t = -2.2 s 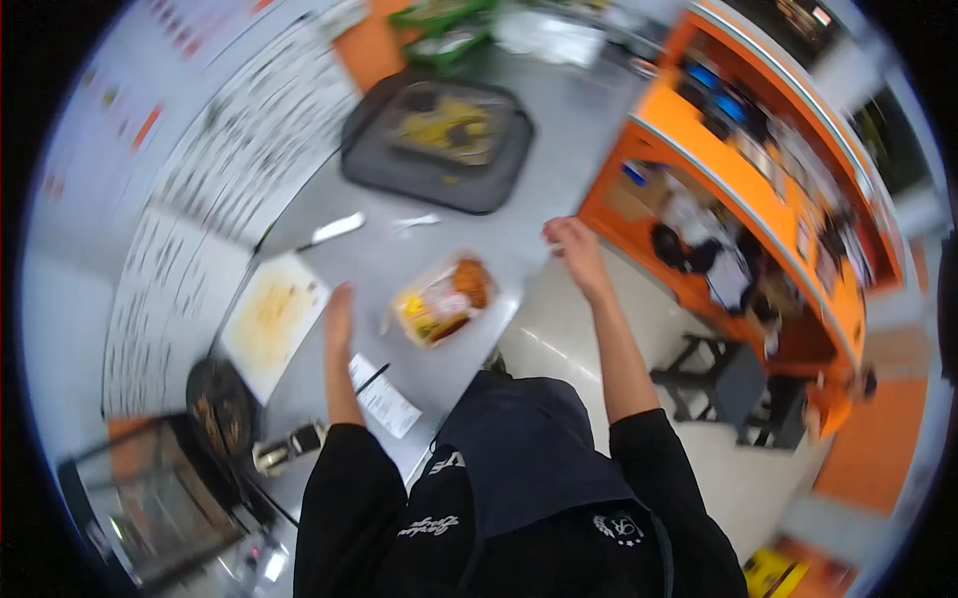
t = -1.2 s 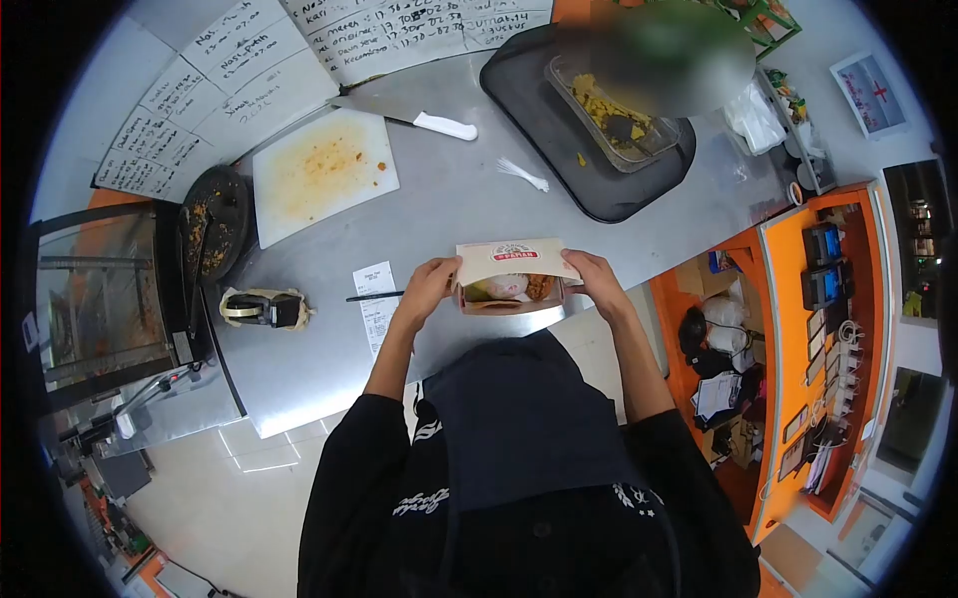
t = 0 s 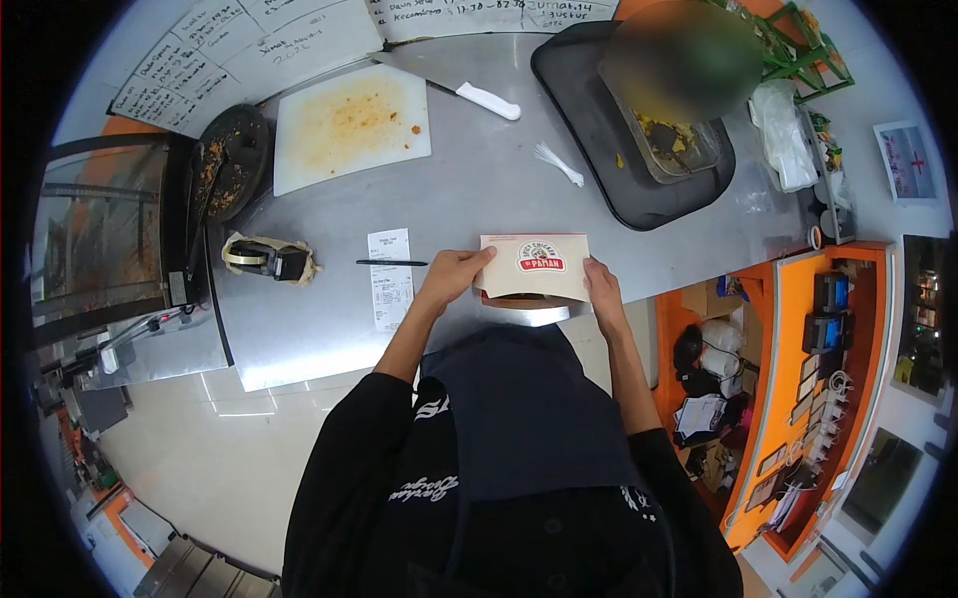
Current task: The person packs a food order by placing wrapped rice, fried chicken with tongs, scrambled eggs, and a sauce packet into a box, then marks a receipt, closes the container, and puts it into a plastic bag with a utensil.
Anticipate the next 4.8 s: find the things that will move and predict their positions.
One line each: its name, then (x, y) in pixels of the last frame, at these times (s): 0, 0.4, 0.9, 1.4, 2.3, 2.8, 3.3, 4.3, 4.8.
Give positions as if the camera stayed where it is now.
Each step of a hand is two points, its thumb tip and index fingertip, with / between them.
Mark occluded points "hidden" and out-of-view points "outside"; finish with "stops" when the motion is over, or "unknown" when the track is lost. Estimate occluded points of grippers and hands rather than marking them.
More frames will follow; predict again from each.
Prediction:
cream and red takeaway food box: (534, 269) (533, 271) (531, 273) (528, 274) (528, 265) (523, 250) (533, 250) stops
left hand: (491, 250)/(483, 265) (484, 258)/(481, 261) (512, 287)/(498, 239) (507, 322)/(523, 273) (502, 301)/(515, 271) (498, 284)/(517, 264) (501, 282)/(523, 267) (475, 280)/(495, 251) (484, 275)/(498, 252)
right hand: (589, 258)/(581, 258) (585, 264)/(583, 254) (551, 304)/(561, 242) (556, 314)/(559, 246) (546, 300)/(542, 254) (539, 289)/(534, 245) (539, 294)/(530, 266) (552, 295)/(522, 275) (568, 299)/(561, 265)

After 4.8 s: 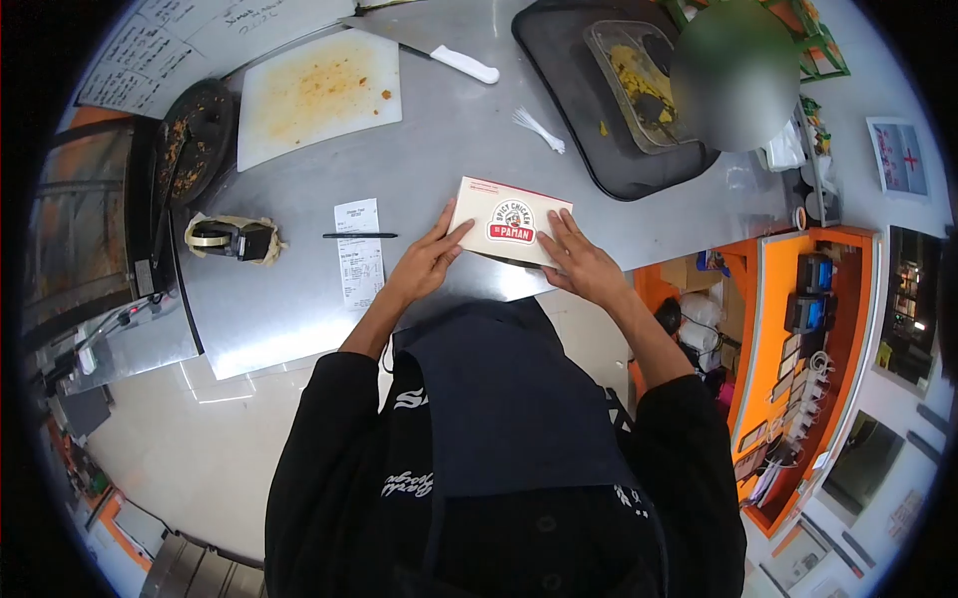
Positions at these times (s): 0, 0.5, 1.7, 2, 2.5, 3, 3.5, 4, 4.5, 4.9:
cream and red takeaway food box: (509, 223) (511, 222) (518, 199) (529, 191) (516, 193) (511, 204) (506, 201) (504, 202) stops
small piece of clear tape: hidden hidden hidden (237, 242) (242, 245) (308, 206) (529, 232) (541, 222) hidden hidden
left hand: (458, 246)/(473, 222) (474, 252)/(478, 221) (515, 227)/(502, 185) (511, 211)/(498, 173) (498, 207)/(494, 175) (513, 239)/(512, 183) (520, 241)/(525, 189) (526, 216)/(527, 190) (538, 218)/(527, 173) (514, 185)/(505, 164)
right hand: (548, 271)/(541, 235) (542, 270)/(536, 237) (311, 216)/(320, 203) (233, 249)/(238, 238) (245, 244)/(246, 243) (296, 208)/(299, 201) (528, 232)/(526, 224) (530, 231)/(539, 193) (564, 270)/(563, 239) (694, 275)/(684, 266)

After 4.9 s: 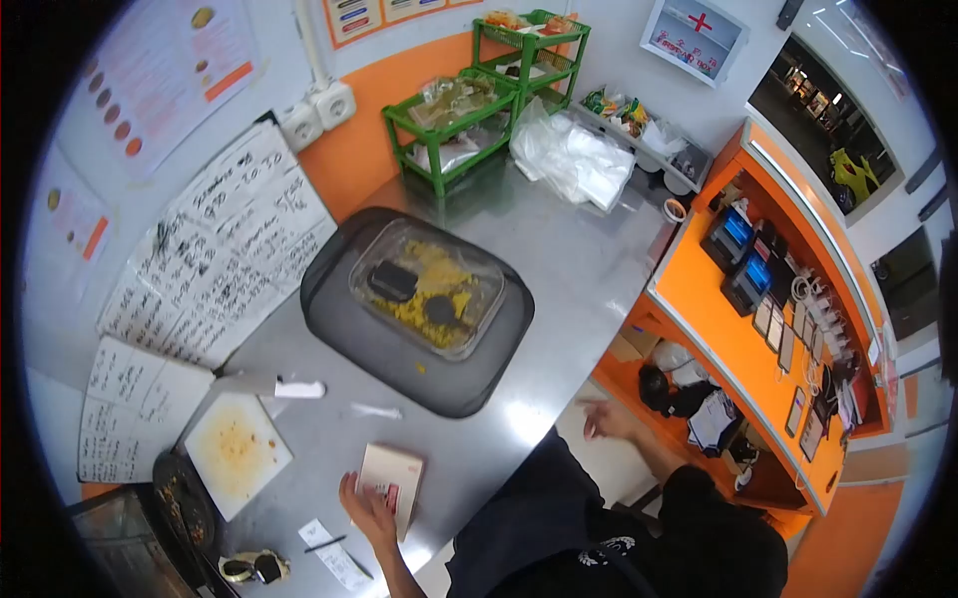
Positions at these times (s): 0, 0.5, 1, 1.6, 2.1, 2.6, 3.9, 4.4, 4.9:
clear plastic carrier bag: hidden hidden hidden hidden (582, 156) (622, 39) (525, 305) (536, 315) (530, 312)
small clear disposable plastic glove: hidden hidden hidden hidden hidden hidden (476, 136) (488, 138) (604, 246)
left hand: (368, 488)/(355, 475) (506, 370)/(494, 361) (539, 303)/(520, 288) (546, 319)/(527, 302) (544, 328)/(525, 312) (539, 308)/(517, 297) (536, 347)/(528, 348) (545, 353)/(545, 357) (522, 343)/(517, 344)
right hand: (587, 410)/(576, 406) (581, 158)/(579, 157) (574, 149)/(576, 148) (579, 166)/(571, 159) (571, 161)/(576, 159) (646, 49)/(646, 49) (474, 154)/(474, 152) (481, 146)/(484, 143) (564, 207)/(570, 222)

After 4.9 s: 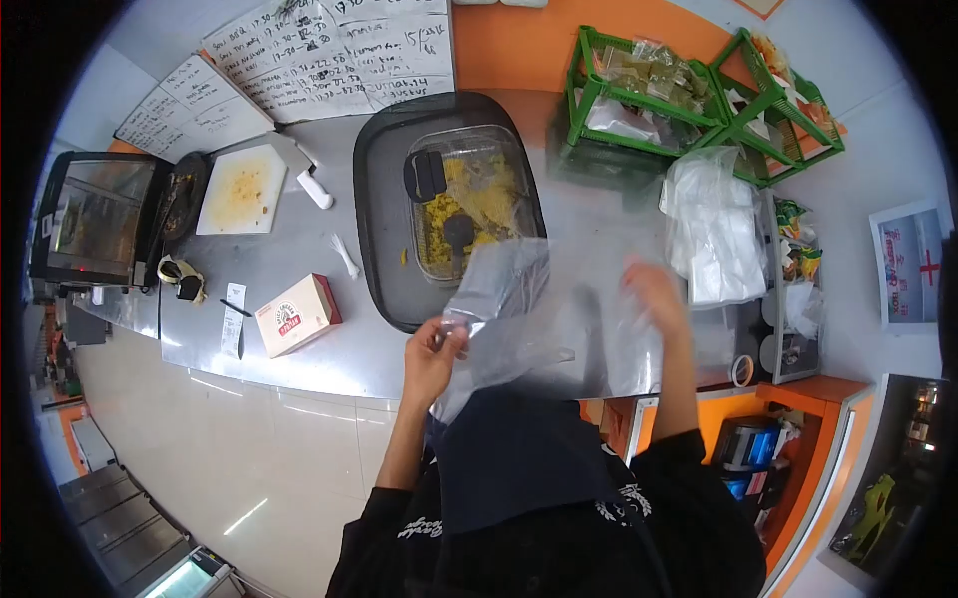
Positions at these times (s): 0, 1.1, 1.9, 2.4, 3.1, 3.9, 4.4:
clear plastic carrier bag: (497, 314) (349, 341) (331, 494) (311, 465) (275, 442) (238, 448) (256, 519)
small clear disposable plastic glove: (632, 335) (407, 452) (350, 544) (325, 508) (294, 450) (260, 459) (250, 514)
left hand: (459, 330)/(459, 325) (294, 330)/(305, 313) (311, 457)/(310, 451) (291, 428)/(295, 425) (231, 430)/(229, 423) (206, 408)/(196, 396) (241, 481)/(249, 497)
right hand: (639, 264)/(632, 281) (421, 421)/(428, 403) (360, 521)/(368, 530) (330, 526)/(337, 529) (308, 430)/(315, 413) (269, 453)/(291, 457) (244, 521)/(271, 518)

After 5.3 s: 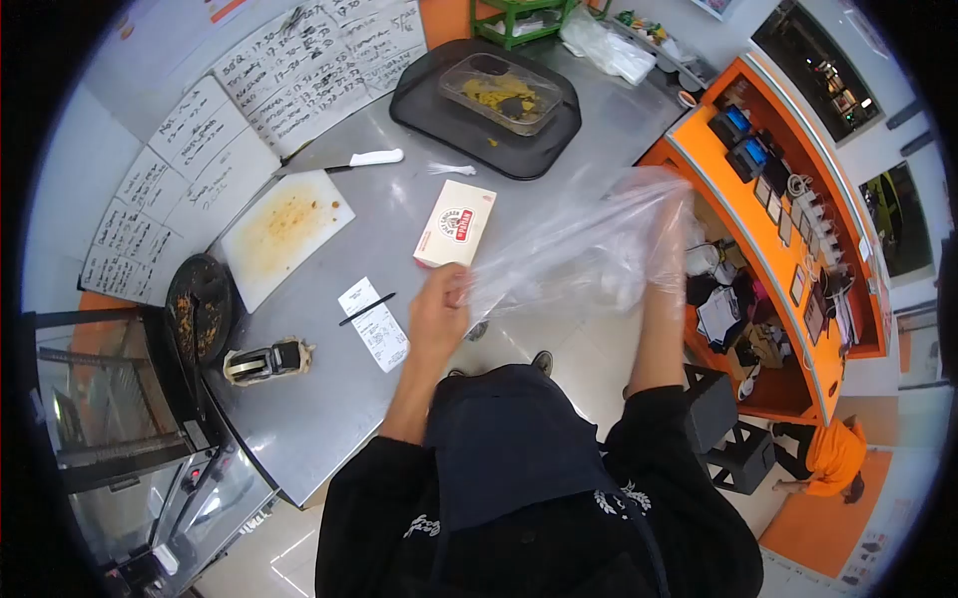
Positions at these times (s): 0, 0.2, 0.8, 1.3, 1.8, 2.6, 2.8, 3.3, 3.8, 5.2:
cream and red takeaway food box: (455, 226) (455, 226) (455, 226) (450, 225) (462, 213) (375, 293) (330, 279) (403, 235) (402, 184) (402, 184)
clear plastic carrier bag: (587, 247) (570, 244) (372, 212) (318, 232) (370, 226) (324, 303) (353, 345) (401, 243) (436, 206) (425, 230)
left hand: (479, 287)/(471, 270) (472, 285)/(473, 261) (343, 252)/(320, 224) (321, 256)/(307, 264) (417, 239)/(423, 237) (364, 325)/(352, 302) (361, 375)/(357, 365) (346, 240)/(339, 229) (354, 215)/(349, 210) (395, 233)/(387, 227)
right hand: (650, 193)/(629, 191) (662, 173)/(641, 163) (398, 179)/(386, 161) (476, 210)/(442, 172) (477, 202)/(488, 191) (367, 270)/(358, 288) (349, 250)/(348, 248) (432, 230)/(443, 204) (479, 182)/(483, 163) (463, 210)/(455, 203)

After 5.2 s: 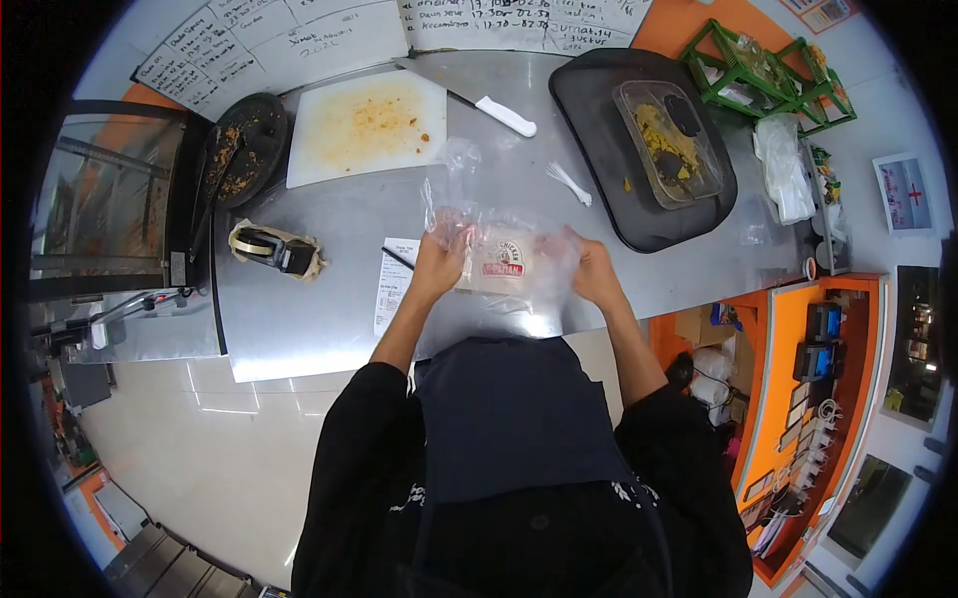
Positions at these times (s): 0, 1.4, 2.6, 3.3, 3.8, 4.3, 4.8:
cream and red takeaway food box: (498, 260) (498, 260) (498, 260) (472, 292) (484, 261) (496, 285) (504, 264)
clear plastic carrier bag: (501, 251) (493, 256) (492, 239) (547, 248) (548, 211) (562, 218) (552, 216)
left hand: (471, 233)/(467, 216) (535, 284)/(512, 204) (532, 269)/(511, 212) (467, 235)/(504, 251) (503, 258)/(492, 198) (506, 231)/(533, 212) (482, 269)/(501, 255)
right hand: (552, 260)/(550, 246) (477, 268)/(478, 239) (481, 273)/(477, 232) (511, 238)/(509, 237) (543, 199)/(538, 203) (555, 192)/(547, 210) (548, 198)/(546, 200)

